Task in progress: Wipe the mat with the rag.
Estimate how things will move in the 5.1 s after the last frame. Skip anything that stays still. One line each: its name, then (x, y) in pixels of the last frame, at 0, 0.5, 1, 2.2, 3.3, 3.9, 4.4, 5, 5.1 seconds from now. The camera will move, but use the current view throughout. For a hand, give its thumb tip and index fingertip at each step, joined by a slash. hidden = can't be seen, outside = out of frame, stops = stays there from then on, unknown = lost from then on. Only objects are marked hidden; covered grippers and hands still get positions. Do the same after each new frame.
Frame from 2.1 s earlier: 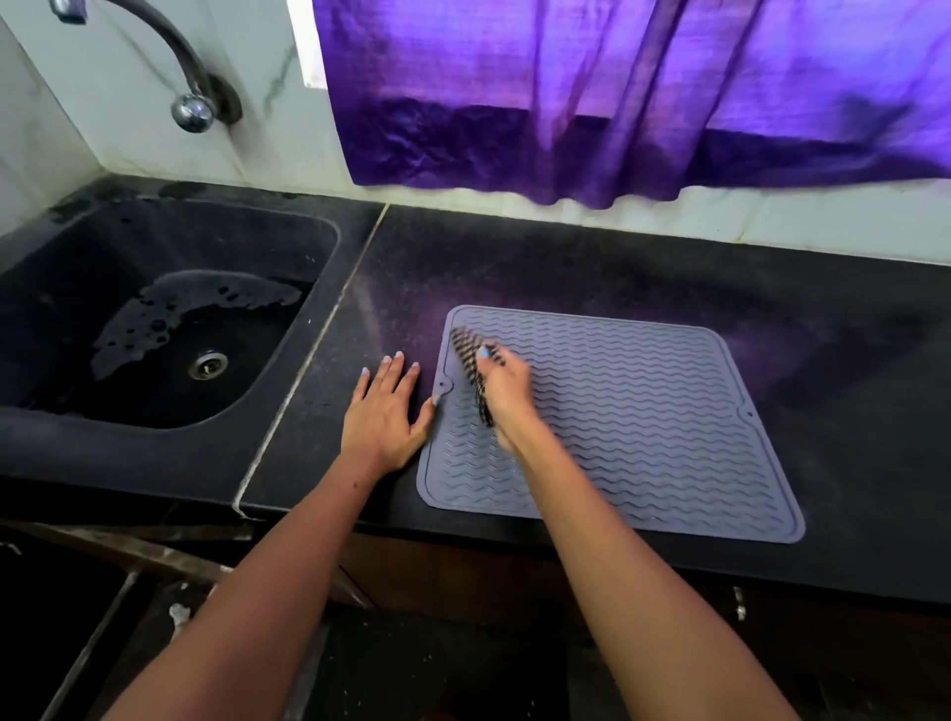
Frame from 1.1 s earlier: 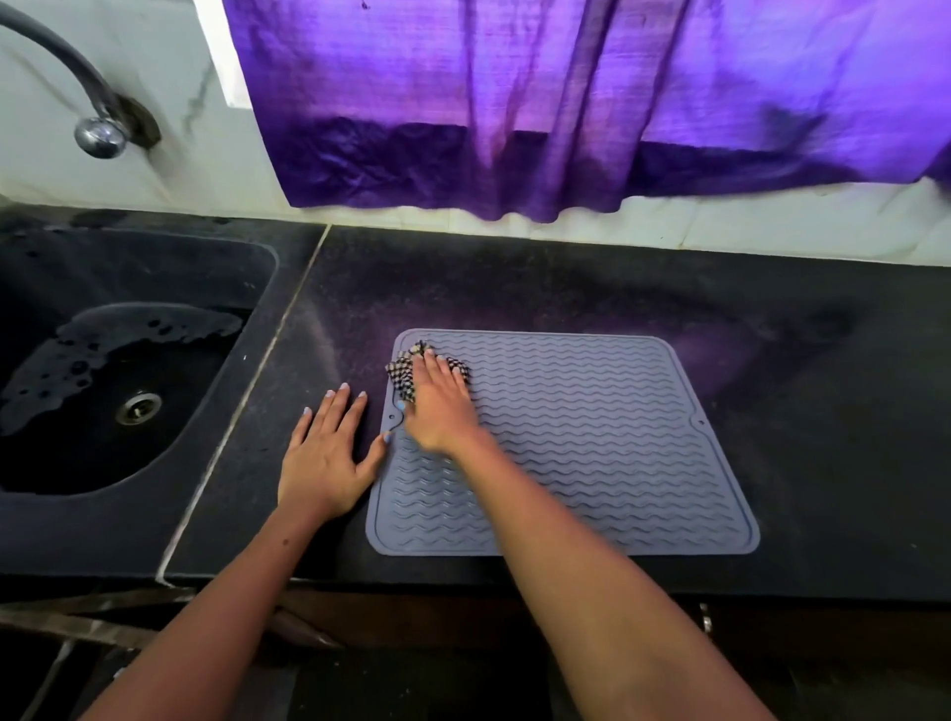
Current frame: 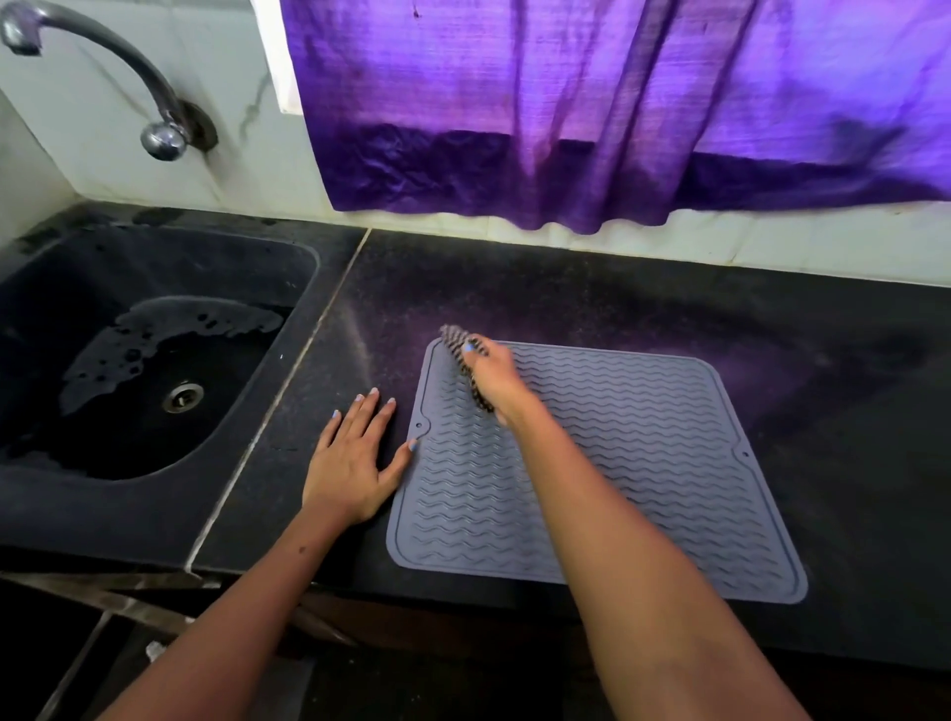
black and white checkered rag: (468, 358) (521, 360) (566, 369) (697, 388) (694, 455) (595, 469) (597, 438) (512, 452) (507, 428)
right hand: (461, 346)/(463, 332) (505, 381)/(517, 341) (561, 385)/(581, 341) (702, 382)/(711, 365) (677, 484)/(697, 433) (575, 501)/(594, 441) (593, 427)/(598, 400) (504, 440)/(502, 411) (498, 424)/(509, 388)

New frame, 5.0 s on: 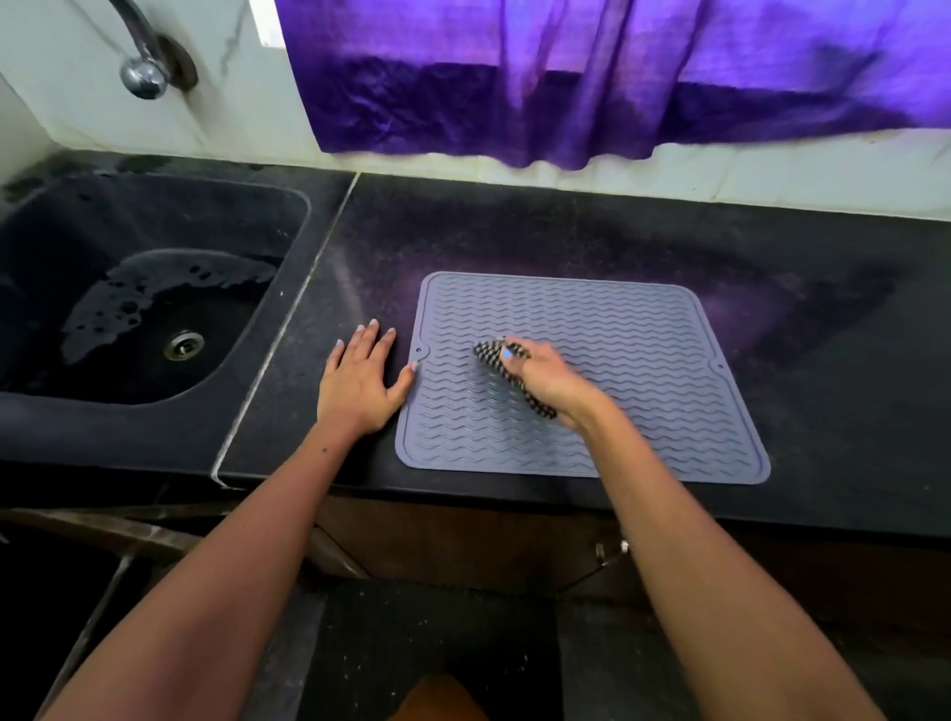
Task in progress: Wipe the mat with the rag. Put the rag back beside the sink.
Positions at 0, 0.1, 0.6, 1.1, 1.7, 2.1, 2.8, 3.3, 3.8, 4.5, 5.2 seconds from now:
black and white checkered rag: (507, 369) (502, 345) (453, 378) (435, 403) (544, 385) (583, 369) (663, 377) (659, 386) (702, 390) (218, 220) (44, 195)
left hand: (412, 362)/(387, 329) (410, 362)/(387, 328) (409, 361)/(388, 327) (405, 361)/(386, 326) (406, 359)/(387, 328) (406, 361)/(387, 330) (407, 364)/(386, 332) (407, 365)/(386, 331) (406, 363)/(387, 330) (185, 204)/(176, 206) (2, 146)/outside
right hand: (499, 356)/(496, 333) (494, 340)/(503, 310) (428, 401)/(435, 354) (406, 444)/(418, 378) (527, 419)/(541, 360) (590, 358)/(586, 335) (672, 368)/(674, 344) (651, 404)/(652, 363) (687, 409)/(702, 372) (236, 204)/(213, 205) (11, 200)/(18, 187)

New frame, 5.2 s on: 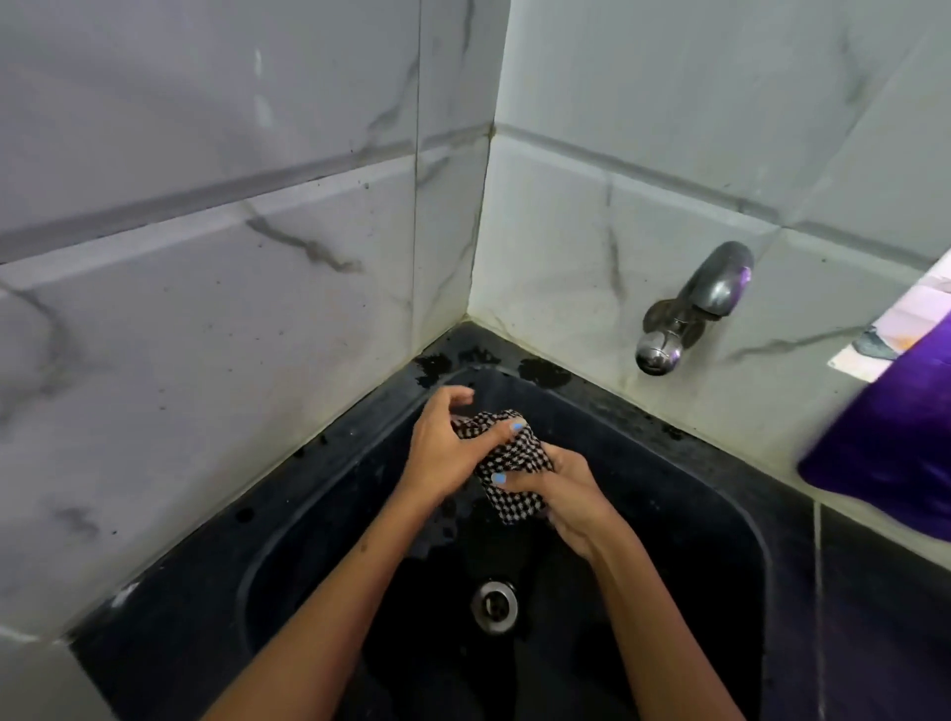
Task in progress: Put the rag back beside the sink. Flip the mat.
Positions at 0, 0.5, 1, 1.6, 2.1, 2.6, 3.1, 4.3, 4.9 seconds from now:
black and white checkered rag: (505, 461) (487, 402) (477, 343) (463, 327) (475, 347) stops
gray ribbed silicone mat: outside outside outside outside outside outside outside (829, 689) outside
left hand: (514, 419)/(480, 398) (451, 386)/(448, 395) (484, 360)/(476, 357) (469, 366)/(461, 326) (541, 466)/(530, 434) outside outside outside outside
right hand: (491, 484)/(493, 454) (498, 401)/(502, 381) (475, 326)/(491, 309) (473, 333)/(464, 319) (595, 454)/(589, 435) outside outside outside outside

